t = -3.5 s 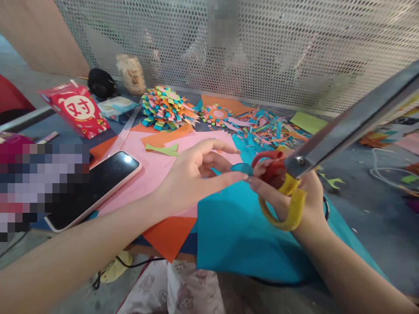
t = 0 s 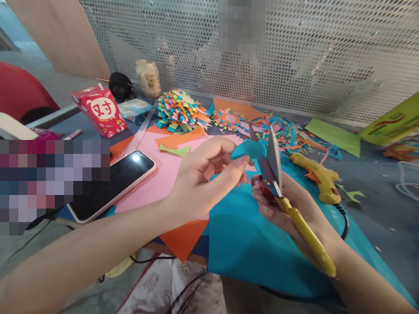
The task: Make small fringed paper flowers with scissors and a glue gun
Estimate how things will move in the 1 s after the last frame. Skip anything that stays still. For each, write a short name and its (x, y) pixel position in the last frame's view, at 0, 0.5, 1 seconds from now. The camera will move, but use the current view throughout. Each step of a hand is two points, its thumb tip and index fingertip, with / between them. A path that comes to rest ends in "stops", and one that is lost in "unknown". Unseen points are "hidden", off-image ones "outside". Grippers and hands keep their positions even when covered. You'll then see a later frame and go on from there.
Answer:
left hand: (252, 157)/(237, 171) (254, 163)/(245, 176) (258, 163)/(245, 178)

